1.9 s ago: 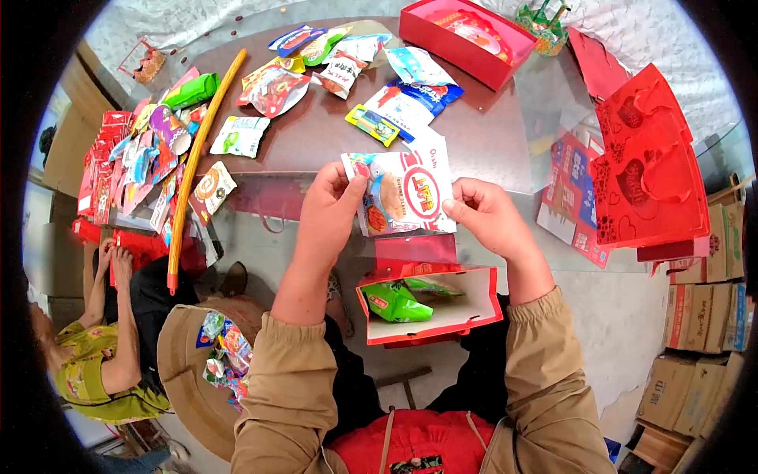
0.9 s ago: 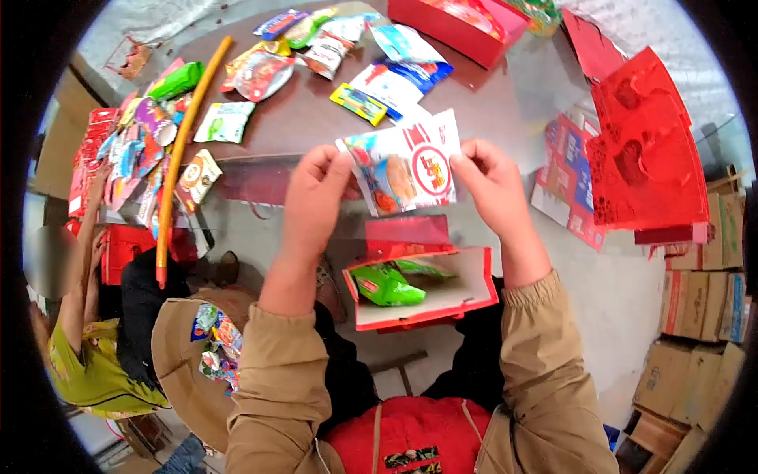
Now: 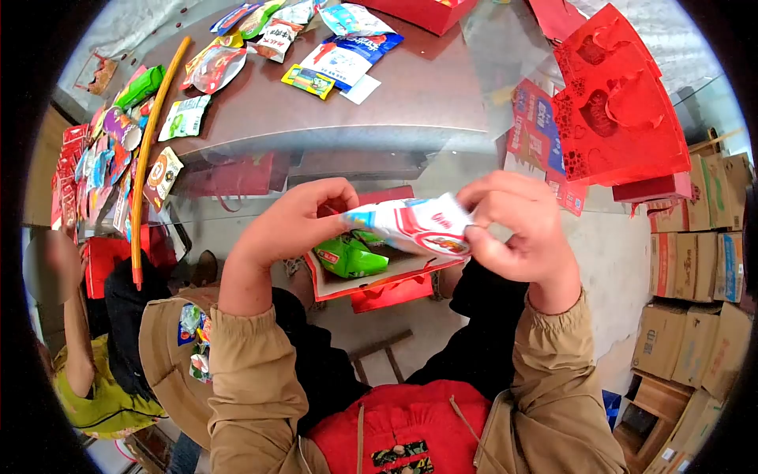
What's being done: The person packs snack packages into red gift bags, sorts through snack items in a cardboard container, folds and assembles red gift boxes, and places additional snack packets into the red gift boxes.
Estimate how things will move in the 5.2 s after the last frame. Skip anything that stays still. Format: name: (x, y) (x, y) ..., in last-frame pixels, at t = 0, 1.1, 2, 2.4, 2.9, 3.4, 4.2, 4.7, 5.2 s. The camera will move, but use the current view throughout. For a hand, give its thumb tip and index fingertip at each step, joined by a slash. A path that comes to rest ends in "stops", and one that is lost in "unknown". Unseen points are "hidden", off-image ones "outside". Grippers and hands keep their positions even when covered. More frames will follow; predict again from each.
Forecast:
white Oishi snack bag: (415, 224) (386, 246) (396, 246) stops
small yellow snack packet: (308, 81) (308, 81) (308, 81) (308, 81) (308, 81) (315, 102) (329, 107) (359, 135) (363, 146)
left hand: (353, 224)/(354, 216) (349, 214)/(359, 216) (349, 220)/(358, 205) (328, 167)/(328, 129) (332, 123)/(316, 82) (330, 127)/(326, 112) (305, 123)/(304, 125) (322, 129)/(322, 126) (322, 133)/(319, 137)
right hand: (471, 229)/(490, 226) (412, 243)/(415, 236) (432, 170)/(430, 162) (416, 171)/(415, 158) (407, 164)/(403, 151) (404, 165)/(401, 150) (383, 156)/(378, 133) (374, 136)/(374, 130) (377, 151)/(383, 153)

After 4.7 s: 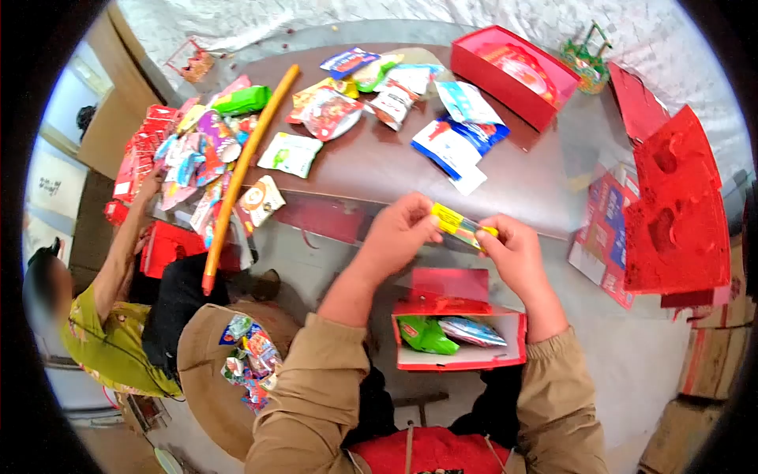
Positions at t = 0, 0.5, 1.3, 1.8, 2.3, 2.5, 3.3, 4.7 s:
small yellow snack packet: (462, 228) (463, 238) (424, 235) (367, 231) (374, 236) (373, 238) (374, 236) (380, 233)
left hand: (434, 219)/(435, 216) (433, 222)/(430, 225) (391, 239)/(382, 240) (359, 256)/(356, 258) (361, 263)/(358, 267) stops
right hand: (478, 236)/(478, 229) (476, 248)/(481, 251) (482, 252)/(485, 257) (532, 240)/(531, 244) stops

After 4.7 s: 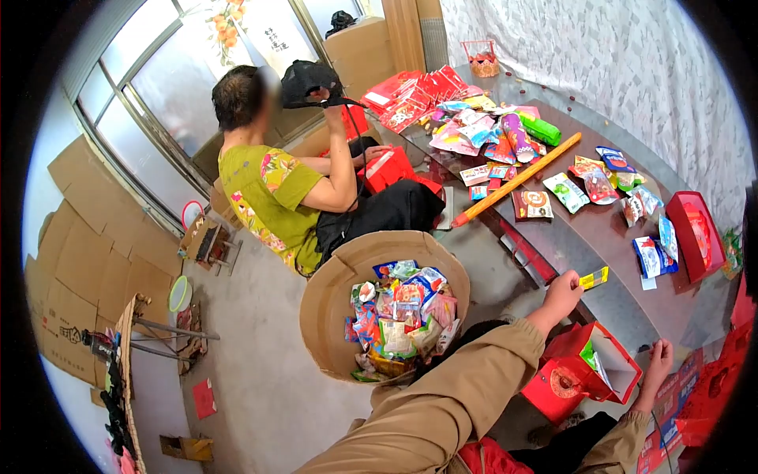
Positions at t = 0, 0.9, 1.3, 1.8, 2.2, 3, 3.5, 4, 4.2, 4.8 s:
small yellow snack packet: (593, 278) (594, 279) (591, 280) (556, 280) (537, 277) (550, 285) (558, 288) (561, 295) (562, 296) (554, 292)
left hand: (581, 288)/(576, 286) (580, 287)/(577, 285) (579, 289)/(575, 289) (551, 286)/(553, 282) (523, 288)/(528, 281) (537, 290)/(541, 284) (540, 294)/(546, 286) (542, 295)/(544, 291) (541, 295)/(544, 290) (535, 292)/(535, 288)
right hand: (661, 342)/(657, 346) (661, 341)/(657, 344) (662, 341)/(658, 345) (666, 342)/(662, 343) (660, 355)/(658, 356) (656, 370)/(655, 371) (658, 371)/(656, 372) (672, 377)/(670, 377) (673, 377)/(673, 376) (667, 364)/(667, 364)

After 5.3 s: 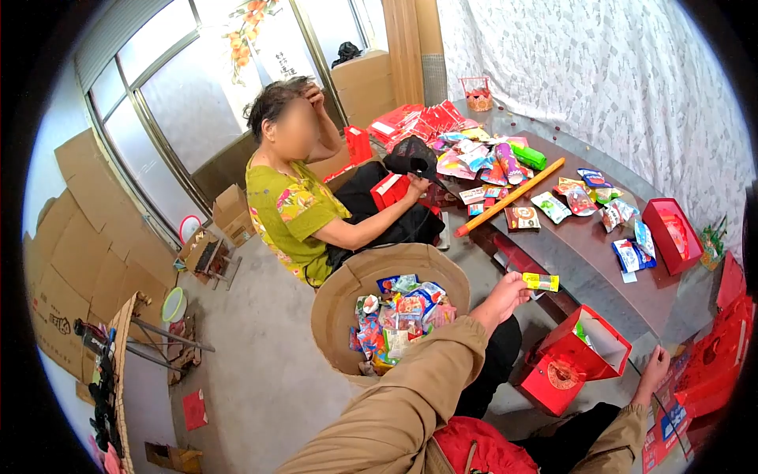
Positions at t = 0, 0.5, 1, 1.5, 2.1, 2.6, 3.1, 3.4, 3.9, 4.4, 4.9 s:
right hand: (658, 347)/(657, 350) (658, 347)/(657, 350) (657, 348)/(659, 348) (646, 357)/(657, 345) (642, 366)/(656, 348) (627, 397)/(648, 373) (622, 403)/(648, 380) (625, 400)/(649, 378) (628, 395)/(650, 374) (635, 382)/(654, 363) (627, 393)/(648, 368)

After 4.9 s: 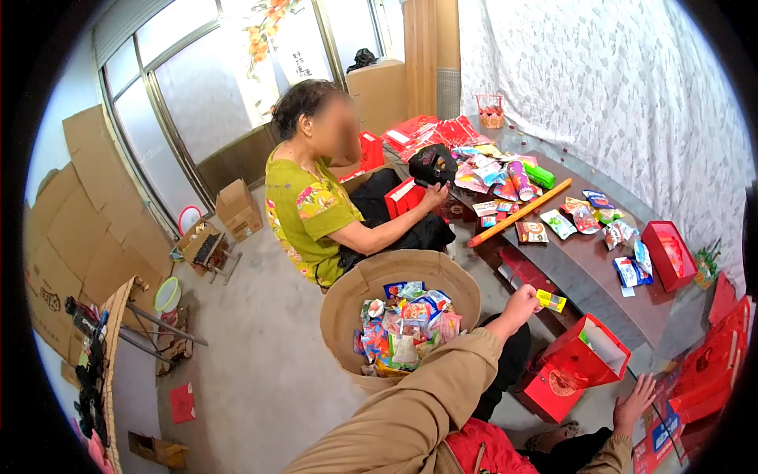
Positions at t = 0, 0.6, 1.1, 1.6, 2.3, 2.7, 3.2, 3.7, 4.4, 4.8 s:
small yellow snack packet: (550, 301) (553, 303) (552, 303) (564, 325) (570, 389) (574, 391) (574, 393) (578, 392) (618, 368) (592, 359)
left hand: (538, 301)/(536, 297) (541, 304)/(539, 300) (540, 302)/(538, 300) (553, 321)/(552, 320) (563, 398)/(561, 386) (558, 405)/(567, 386) (557, 411)/(548, 410) (553, 410)/(545, 409) (535, 402)/(525, 402) (529, 414)/(523, 411)
right hand: (625, 398)/(645, 374) (625, 407)/(647, 382) (629, 398)/(650, 376) (647, 391)/(663, 378) (578, 388)/(574, 391) (582, 389)/(576, 384) (583, 386)/(573, 387) (569, 387)/(566, 392) (622, 364)/(618, 362) (592, 362)/(595, 360)

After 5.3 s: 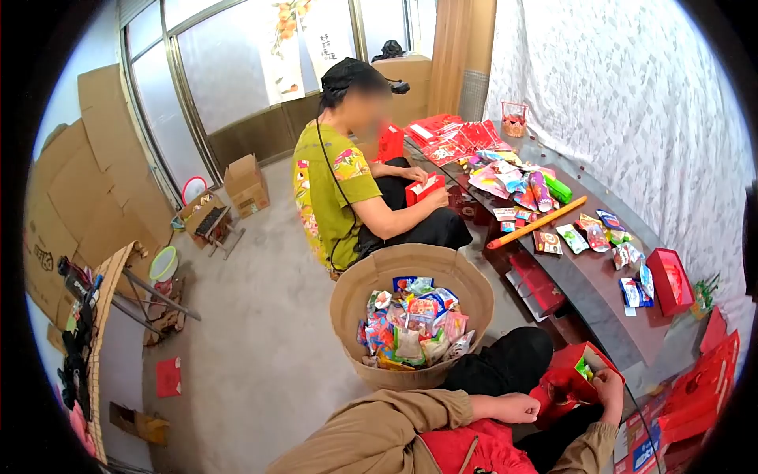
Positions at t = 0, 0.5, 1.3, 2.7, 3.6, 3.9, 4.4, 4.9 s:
open red gift bag: (578, 374) (578, 374) (579, 372) (580, 351) (578, 344) stops
left hand: (533, 420)/(530, 416) (532, 421)/(528, 417) (545, 371)/(539, 372) (390, 315)/(385, 315) (426, 341)/(415, 317) (433, 350)/(430, 335) (437, 352)/(433, 338) (416, 362)/(409, 350)

